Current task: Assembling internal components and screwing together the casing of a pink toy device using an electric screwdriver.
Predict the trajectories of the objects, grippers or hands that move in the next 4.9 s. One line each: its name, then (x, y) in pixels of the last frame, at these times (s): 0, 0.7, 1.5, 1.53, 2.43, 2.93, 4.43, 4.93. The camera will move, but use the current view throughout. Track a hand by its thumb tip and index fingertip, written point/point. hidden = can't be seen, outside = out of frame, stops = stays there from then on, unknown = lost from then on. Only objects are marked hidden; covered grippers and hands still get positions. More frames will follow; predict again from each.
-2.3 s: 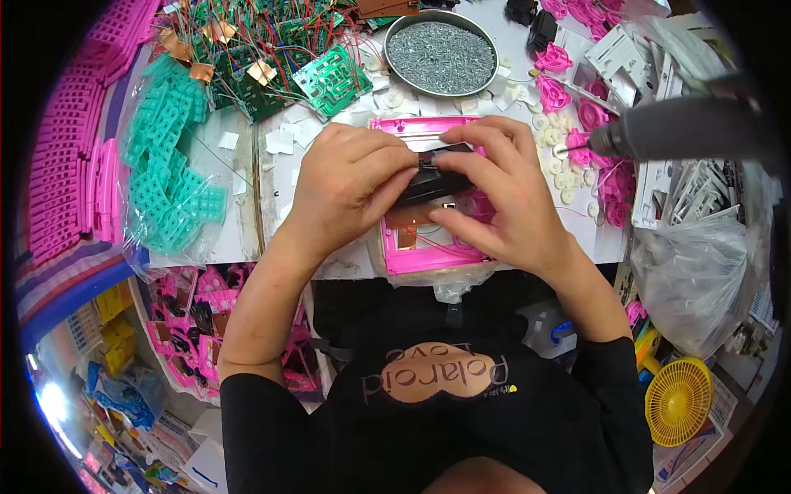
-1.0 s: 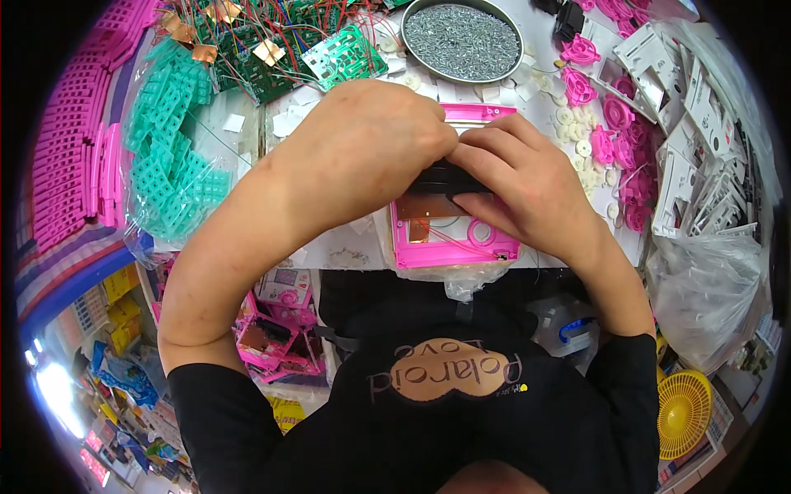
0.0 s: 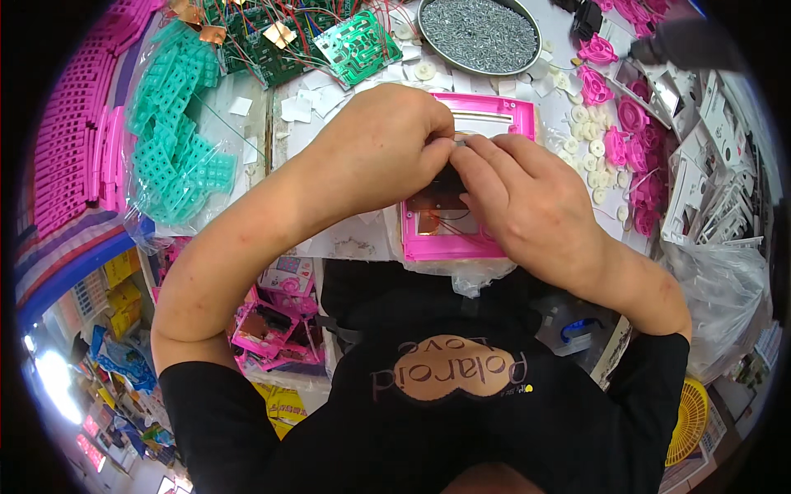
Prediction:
black plastic mechanism housing: (445, 185) (463, 171) (463, 171) (463, 171) (463, 171) (472, 174) (457, 174) (469, 171)
gray electric screwdriver: (692, 44) (688, 37) (680, 24) (680, 25) (727, 205) (724, 180) (648, 176) (699, 199)
left hand: (447, 148)/(439, 136) (486, 39)/(461, 34) (493, 23)/(478, 25) (493, 25)/(476, 26) (481, 154)/(482, 131) (453, 154)/(451, 138) (450, 199)/(454, 150) (468, 181)/(454, 176)
right hand: (480, 190)/(465, 150) (518, 185)/(523, 117) unknown

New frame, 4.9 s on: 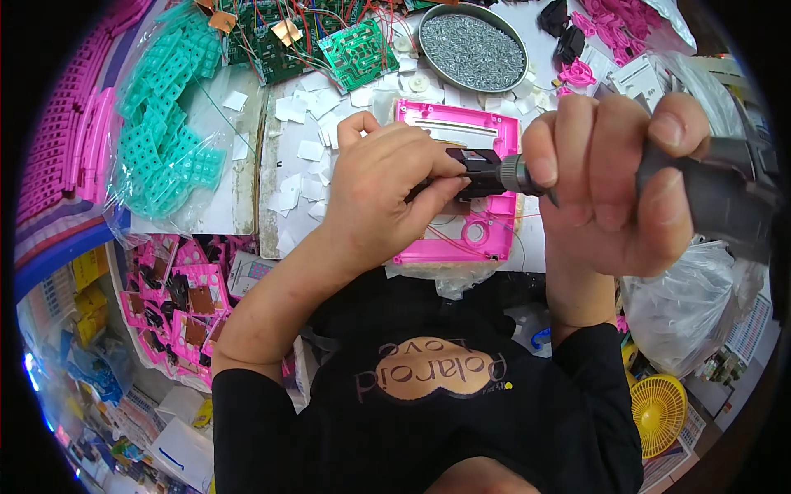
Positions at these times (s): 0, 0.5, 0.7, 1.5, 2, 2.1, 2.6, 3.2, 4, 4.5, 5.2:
black plastic mechanism housing: (467, 175) (456, 179) (453, 180) (446, 183) (450, 188) (451, 187) (485, 189) (485, 189) (453, 184) (455, 180) (461, 185)
gray electric screwdriver: (674, 188) (658, 180) (649, 183) (629, 190) (641, 155) (641, 153) (664, 87) outside (641, 180) (626, 169) (622, 140)
left hand: (458, 187)/(447, 181) (437, 206)/(429, 163) (441, 209)/(433, 160) (439, 211)/(433, 169) (435, 216)/(431, 170) (434, 216)/(430, 171) (439, 206)/(429, 148) unknown
right hand: (670, 202)/(676, 134) (605, 200)/(604, 129) (569, 158)/(581, 84) (482, 163)/(517, 122) (518, 151)/(523, 85) (510, 144)/(519, 85) (505, 72)/(532, 38) (462, 6)/outside (529, 162)/(545, 98) (513, 147)/(540, 118) (560, 160)/(544, 59)

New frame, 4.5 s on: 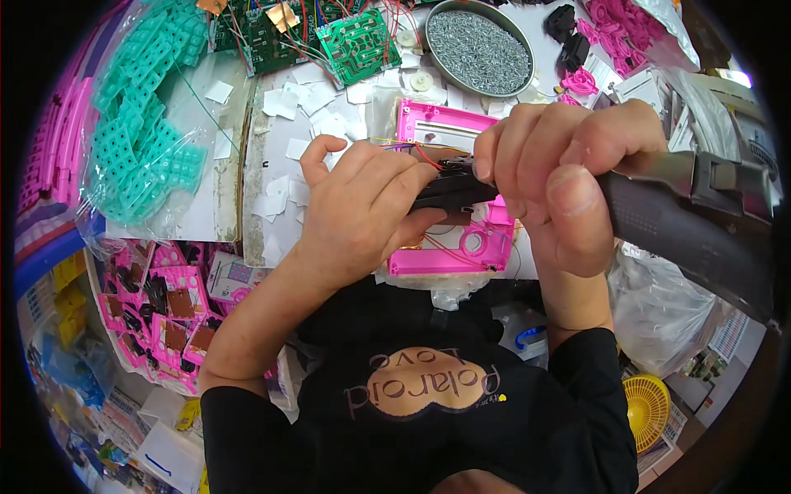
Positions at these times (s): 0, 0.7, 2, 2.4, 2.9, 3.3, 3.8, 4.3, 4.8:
gray electric screwdriver: (661, 216) (672, 198) (702, 137) (700, 135) (698, 132) stops
left hand: (430, 217)/(432, 170) (432, 217)/(435, 165) (441, 163)/(433, 153) (437, 165)/(423, 155) (426, 166)/(425, 158) (430, 173)/(430, 162) (431, 174)/(433, 164) (438, 165)/(441, 152) (429, 180)/(431, 169)
right hand: (557, 181)/(580, 148) (606, 204)/(616, 99) (684, 128)/(679, 36) (478, 211)/(480, 153) (464, 216)/(476, 158) (686, 171)/(708, 75) (490, 222)/(484, 151) (467, 213)/(474, 159) (469, 215)/(461, 178)

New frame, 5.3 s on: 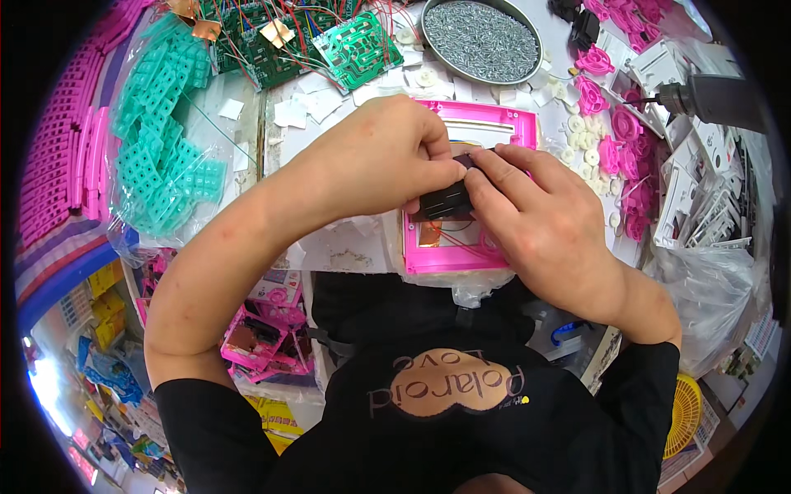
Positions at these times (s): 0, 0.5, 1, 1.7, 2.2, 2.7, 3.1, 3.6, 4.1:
black plastic mechanism housing: (447, 198) (450, 194) (467, 183) (510, 192) (510, 192) (510, 192) (510, 192) (510, 192) (477, 180)
gray electric screwdriver: (723, 101) hidden hidden hidden hidden hidden hidden hidden (711, 182)
left hand: (451, 173)/(431, 178) (449, 161)/(437, 160) (454, 158)/(436, 158) unknown
right hand: (493, 209)/(483, 176) (490, 205)/(476, 168) (482, 211)/(479, 157) unknown

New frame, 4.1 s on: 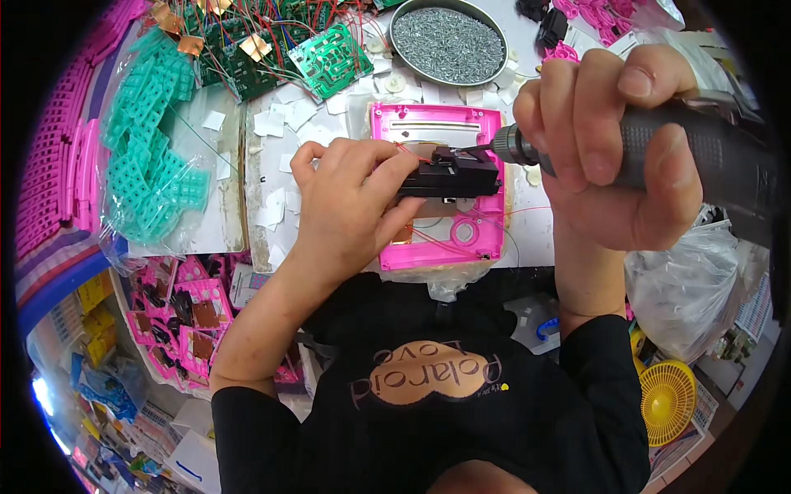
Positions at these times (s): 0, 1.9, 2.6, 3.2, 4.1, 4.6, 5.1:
black plastic mechanism housing: (445, 177) (434, 184) (447, 176) (448, 122) (436, 123) (428, 123) (468, 113)
gray electric screwdriver: (667, 153) (636, 194) (660, 23) (660, 23) (660, 23) (646, 16) (636, 12)
left hand: (410, 202)/(415, 161) (427, 213)/(422, 174) (421, 210)/(429, 164) (428, 194)/(415, 120) (417, 190)/(426, 132) (415, 185)/(419, 132) (465, 42)/(449, 40)
right hand: (682, 183)/(637, 102) (459, 195)/(489, 131) (486, 202)/(518, 103) (459, 95)/(480, 128) (483, 142)/(462, 110) (473, 145)/(463, 115) unknown

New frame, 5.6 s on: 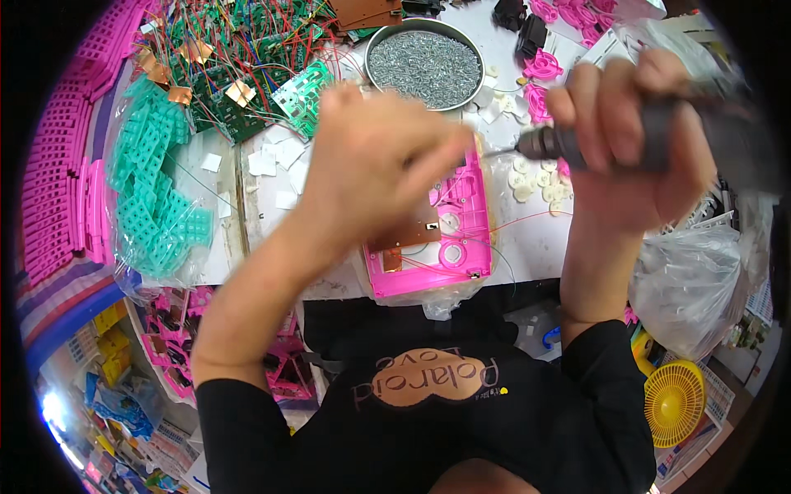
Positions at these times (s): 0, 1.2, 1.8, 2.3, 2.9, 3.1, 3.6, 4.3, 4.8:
black plastic mechanism housing: (423, 152) (423, 152) (423, 152) (423, 152) (436, 165) (189, 284) (187, 385) hidden hidden
pink toy casing with circuit board: (428, 219) (428, 219) (428, 219) (428, 219) (420, 222) (257, 306) (195, 364) hidden hidden
gray electric screwdriver: (661, 138) (641, 180) (652, 223) (630, 104) (537, 29) (520, 6) stops
pink round plastic button piece: hidden hidden hidden hidden hidden hidden (579, 107) (443, 216) (459, 211)
left hand: (454, 152)/(447, 141) (439, 194)/(442, 180) (438, 205)/(451, 191) (420, 175)/(427, 150) (409, 182)/(422, 145) (197, 293)/(154, 218) (186, 388)/(177, 388) (422, 282)/(427, 237) (434, 290)/(439, 240)
right hand: (693, 136)/(655, 79) (691, 211)/(644, 154) (716, 305)/(693, 216) (565, 92)/(535, 63) outside (592, 70)/(589, 64) (584, 107)/(590, 105) (456, 200)/(467, 194) (511, 191)/(510, 159)

